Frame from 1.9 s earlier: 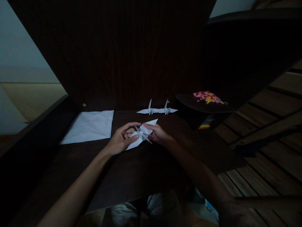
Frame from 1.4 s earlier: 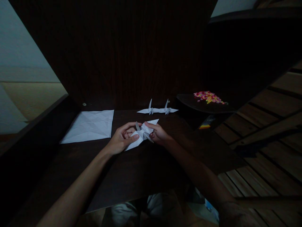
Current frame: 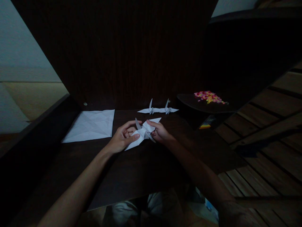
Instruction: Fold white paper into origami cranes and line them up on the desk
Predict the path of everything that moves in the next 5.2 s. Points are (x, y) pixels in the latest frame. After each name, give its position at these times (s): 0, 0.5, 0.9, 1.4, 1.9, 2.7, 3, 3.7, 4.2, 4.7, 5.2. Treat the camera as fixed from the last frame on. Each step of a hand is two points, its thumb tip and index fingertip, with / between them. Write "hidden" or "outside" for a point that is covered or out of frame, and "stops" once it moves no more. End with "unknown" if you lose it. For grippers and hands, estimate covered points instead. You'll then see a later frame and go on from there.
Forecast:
white origami crane: (143, 132) (143, 132) (143, 132) (144, 133) (144, 135) (144, 134) (144, 134) (144, 135) (143, 132) (136, 127) (135, 127)
left hand: (140, 137)/(141, 123) (140, 137)/(141, 123) (141, 139)/(140, 126) (140, 140)/(140, 127) (141, 141)/(141, 128) (140, 133)/(140, 132) (141, 138)/(140, 130) (142, 143)/(141, 129) (141, 138)/(139, 123) (138, 130)/(133, 121) (134, 124)/(131, 123)
right hand: (146, 121)/(148, 126) (147, 121)/(148, 126) (146, 122)/(149, 127) (147, 122)/(150, 128) (146, 125)/(149, 128) (146, 126)/(148, 128) (146, 126)/(148, 127) (147, 126)/(150, 128) (147, 119)/(149, 125) (142, 127)/(144, 123) (142, 126)/(143, 127)

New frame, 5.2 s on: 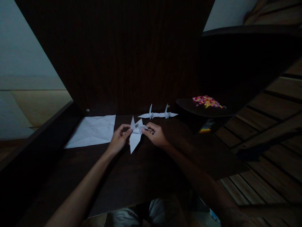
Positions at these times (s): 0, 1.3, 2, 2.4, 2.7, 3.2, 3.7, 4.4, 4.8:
white origami crane: (136, 132) (158, 129) (170, 123) (169, 123) (171, 124) (171, 121) stops
left hand: (134, 130)/(132, 128) (133, 131)/(132, 129) (134, 132)/(133, 129) (133, 132)/(133, 129) (133, 133)/(133, 130) (133, 133)/(133, 130) (134, 133)/(133, 130) (129, 133)/(129, 129) (117, 130)/(114, 127)
right hand: (142, 130)/(144, 132) (162, 130)/(165, 136) (173, 124)/(173, 126) (172, 124)/(172, 125) (172, 125)/(174, 126) (171, 123)/(173, 124) (169, 124)/(171, 125) (162, 139)/(165, 142) (152, 141)/(153, 144)

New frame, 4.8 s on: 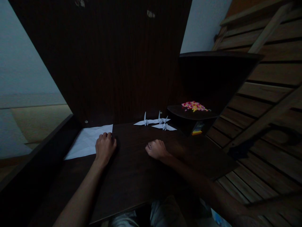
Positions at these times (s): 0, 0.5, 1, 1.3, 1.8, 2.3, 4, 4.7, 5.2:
creased white paper sheet: (91, 141) (91, 139) (92, 137) (120, 126) (136, 132) (139, 130) (138, 130) (136, 131) (130, 133)
left hand: (114, 138)/(112, 136) (109, 138)/(105, 142) (110, 137)/(106, 139) (132, 140)/(133, 136) (119, 134)/(119, 131) (115, 141)/(107, 137) unknown
right hand: (148, 146)/(149, 149) (145, 135)/(146, 141) (142, 133)/(145, 138) (140, 134)/(133, 130) (148, 126)/(147, 125) (152, 125)/(151, 125) (151, 126)/(151, 125) (151, 126)/(151, 125) (147, 127)/(147, 127)

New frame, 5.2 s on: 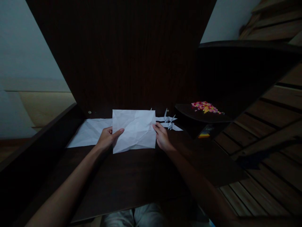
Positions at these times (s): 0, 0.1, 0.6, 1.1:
right hand: (153, 126)/(152, 125) (153, 126)/(152, 125) (149, 130)/(148, 127) (149, 130)/(148, 127)

